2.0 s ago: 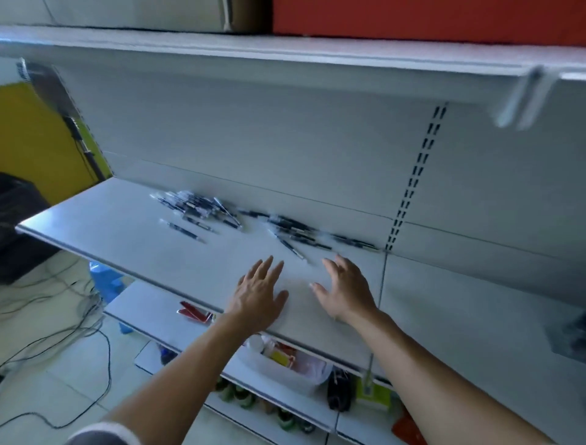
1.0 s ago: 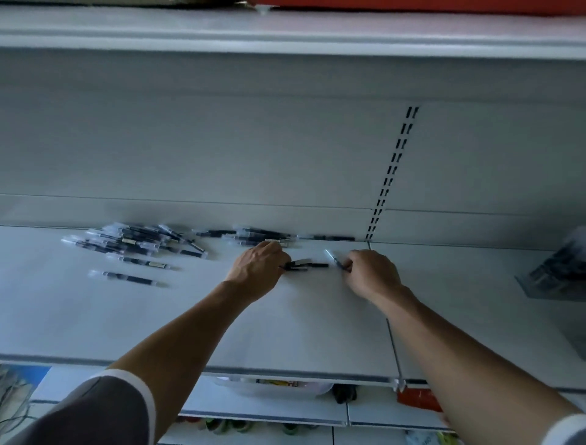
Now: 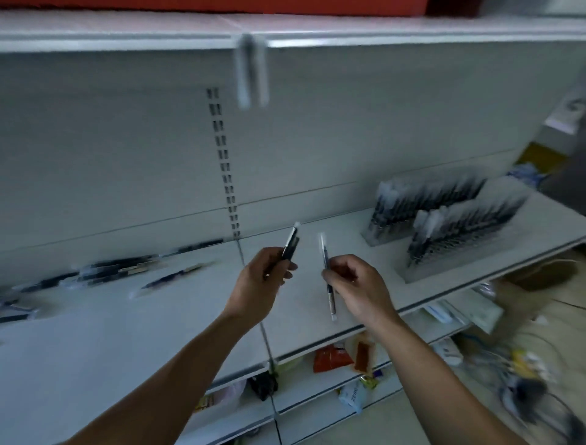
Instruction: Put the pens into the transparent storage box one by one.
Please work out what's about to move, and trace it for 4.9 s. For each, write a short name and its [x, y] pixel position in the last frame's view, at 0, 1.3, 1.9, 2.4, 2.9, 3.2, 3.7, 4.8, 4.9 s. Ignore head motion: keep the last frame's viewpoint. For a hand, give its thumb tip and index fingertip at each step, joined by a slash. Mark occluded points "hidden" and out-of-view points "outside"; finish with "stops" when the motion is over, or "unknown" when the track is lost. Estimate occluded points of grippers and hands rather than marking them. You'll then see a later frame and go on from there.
black gel pen with clear cap: [328, 277] [432, 235] hidden hidden hidden hidden hidden hidden hidden
black gel pen with clear cap: [290, 252] [442, 275] [465, 277] [461, 269] [473, 269] [483, 220] [440, 229] hidden hidden
black gel pen with clear cap: [287, 246] [471, 265] [489, 265] [475, 269] [504, 257] [481, 243] [482, 250] [520, 253] [510, 231]
left hand: [284, 263]/[290, 257] [438, 289]/[440, 281] [457, 284]/[456, 279] [447, 282]/[444, 278] [472, 274]/[471, 272] [438, 264]/[447, 262] [442, 271]/[448, 270] [490, 250]/[482, 256] [483, 245]/[461, 247]
right hand: [322, 270]/[324, 267] [434, 239]/[435, 237] [465, 269]/[465, 276] [473, 250]/[469, 251] [466, 272]/[466, 258] [485, 234]/[473, 231] [437, 240]/[441, 240] [477, 263]/[471, 257] [485, 246]/[485, 243]

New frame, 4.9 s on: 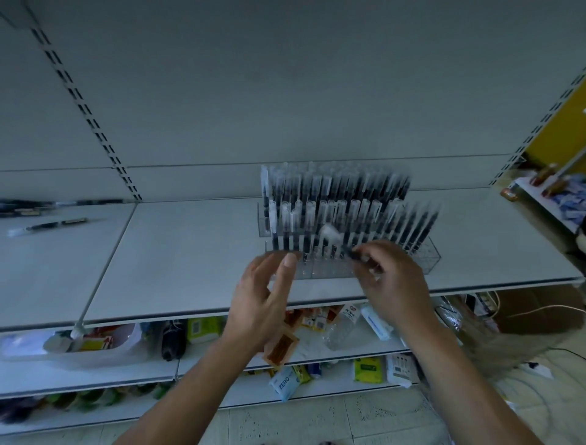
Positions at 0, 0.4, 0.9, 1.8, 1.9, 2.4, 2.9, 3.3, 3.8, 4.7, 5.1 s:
black gel pen with clear cap: [344, 247] [334, 216] [321, 231] hidden hidden hidden hidden hidden hidden hidden hidden
black gel pen with clear cap: [49, 226] [49, 226] [49, 226] [49, 226] [49, 226] [49, 226] [11, 242] outside outside [329, 385] [386, 278]
black gel pen with clear cap: hidden hidden hidden outside outside outside outside outside outside [287, 323] [335, 277]
black gel pen with clear cap: hidden hidden hidden outside outside outside outside outside outside [272, 325] [327, 274]
left hand: [295, 256]/[304, 255] [301, 291]/[300, 260] [297, 293]/[302, 260] [80, 385]/[91, 331] outside/[20, 348] outside outside outside outside [270, 331]/[285, 332] [318, 284]/[324, 299]
right hand: [349, 261]/[351, 258] [324, 231]/[329, 232] [314, 241]/[323, 244] [168, 298]/[178, 276] [103, 311]/[118, 284] outside/[21, 226] outside outside outside [317, 386]/[325, 376] [379, 269]/[385, 268]

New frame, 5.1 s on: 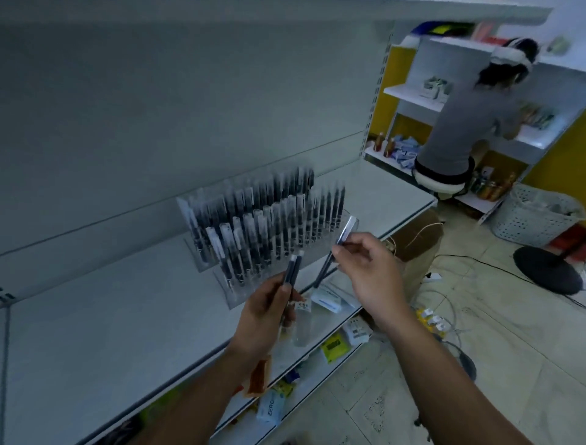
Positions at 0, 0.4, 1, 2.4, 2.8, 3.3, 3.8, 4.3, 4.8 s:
black gel pen with clear cap: [335, 252] [293, 213] [279, 219] hidden hidden hidden hidden hidden hidden
black gel pen with clear cap: [296, 273] [274, 271] [276, 282] [296, 273] [316, 218] [304, 224] [289, 231] hidden hidden
black gel pen with clear cap: [289, 273] [270, 273] [274, 286] [296, 277] [289, 302] [288, 310] [291, 298] [314, 265] [318, 206]
left hand: [285, 285]/[296, 296] [268, 289]/[280, 288] [277, 301]/[283, 290] [290, 269]/[296, 264] [280, 295]/[281, 287] [277, 303]/[278, 293] [281, 290]/[280, 283] [298, 261]/[300, 260] [297, 290]/[276, 258]
right hand: [331, 247]/[335, 244] [292, 212]/[298, 210] [285, 219]/[290, 217] [326, 279]/[324, 276] [346, 211]/[350, 203] [307, 205]/[308, 193] [293, 222]/[284, 204] [340, 263]/[336, 252] [317, 190]/[317, 187]

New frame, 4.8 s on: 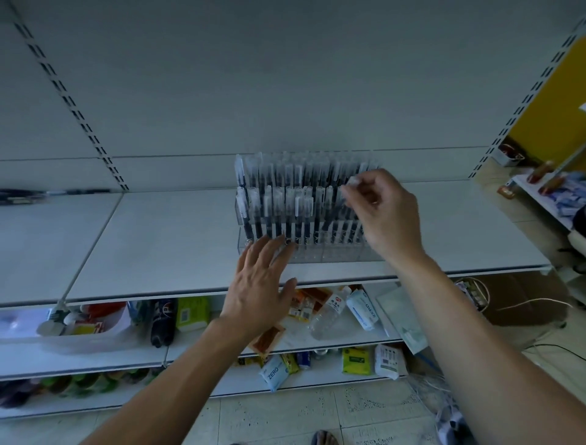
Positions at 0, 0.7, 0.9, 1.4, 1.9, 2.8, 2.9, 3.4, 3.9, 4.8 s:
black gel pen with clear cap: [338, 204] [330, 202] [326, 215] [320, 221] hidden hidden hidden hidden hidden hidden
black gel pen with clear cap: hidden hidden hidden hidden hidden hidden hidden outside outside [78, 290]
black gel pen with clear cap: hidden hidden hidden hidden hidden hidden hidden outside outside [65, 261]
black gel pen with clear cap: hidden hidden hidden hidden hidden hidden hidden outside outside [47, 260]
left hand: [295, 277]/[292, 239] [291, 279]/[291, 240] [289, 281]/[290, 241] [289, 283]/[290, 239] [61, 407]/[79, 363] outside outside outside outside [34, 271]/[61, 272]
right hand: [346, 187]/[350, 185] [332, 180]/[339, 179] [323, 199]/[329, 197] [317, 219]/[322, 213] [149, 291]/[161, 280] outside outside outside outside [68, 300]/[72, 304]

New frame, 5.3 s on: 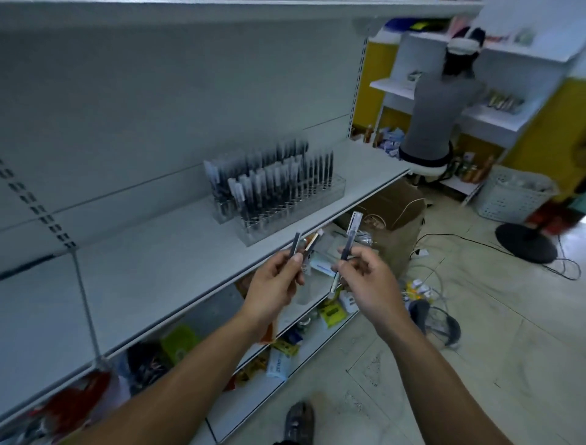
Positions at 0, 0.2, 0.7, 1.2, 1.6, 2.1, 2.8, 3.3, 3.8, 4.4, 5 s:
black gel pen with clear cap: [346, 252] [358, 223] [328, 170] [299, 182] [292, 186] hidden hidden hidden hidden hidden hidden
black gel pen with clear cap: [309, 245] [323, 226] [301, 209] [308, 214] [308, 210] [327, 205] [304, 165] [303, 177] [304, 176] hidden hidden
black gel pen with clear cap: [294, 249] [309, 226] [291, 210] [302, 220] [301, 216] [320, 201] [307, 213] [309, 213] [313, 208] [328, 209] [319, 159]
left hand: [299, 255]/[306, 263] [315, 231]/[320, 237] [295, 216]/[299, 214] [310, 226]/[311, 226] [309, 222]/[312, 220] [325, 205]/[330, 206] [310, 221]/[318, 220] [311, 221]/[320, 221] [319, 219]/[321, 210] [334, 206]/[333, 202] [312, 222]/[301, 200]
right hand: [335, 258]/[335, 253] [347, 230]/[347, 227] [322, 175]/[321, 173] [300, 185]/[301, 184] [294, 189]/[297, 189] [328, 209]/[320, 200] [304, 179]/[307, 180] [302, 183]/[307, 184] [302, 180]/[312, 184] [332, 212]/[323, 205] [316, 168]/[319, 174]

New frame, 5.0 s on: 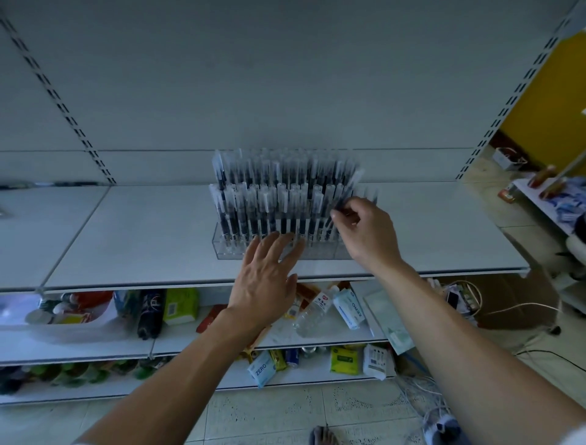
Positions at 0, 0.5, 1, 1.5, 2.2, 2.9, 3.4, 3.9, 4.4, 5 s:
black gel pen with clear cap: [342, 200] [330, 208] [324, 214] hidden hidden hidden hidden hidden hidden hidden
black gel pen with clear cap: hidden hidden hidden hidden hidden outside outside outside [139, 354] [328, 348]
small bunch of black pens: outside outside outside outside outside outside outside outside [141, 296] [291, 294]
left hand: [294, 274]/[298, 240] [295, 272]/[301, 235] [295, 273]/[301, 236] [251, 294]/[257, 255] outside outside outside outside [106, 319]/[120, 324] [273, 313]/[285, 313]
right hand: [332, 211]/[336, 219] [323, 223]/[332, 221] [319, 221]/[327, 228] [321, 229]/[330, 220] outside/[20, 233] outside outside outside/[9, 218] [139, 363]/[135, 360] [317, 347]/[312, 347]

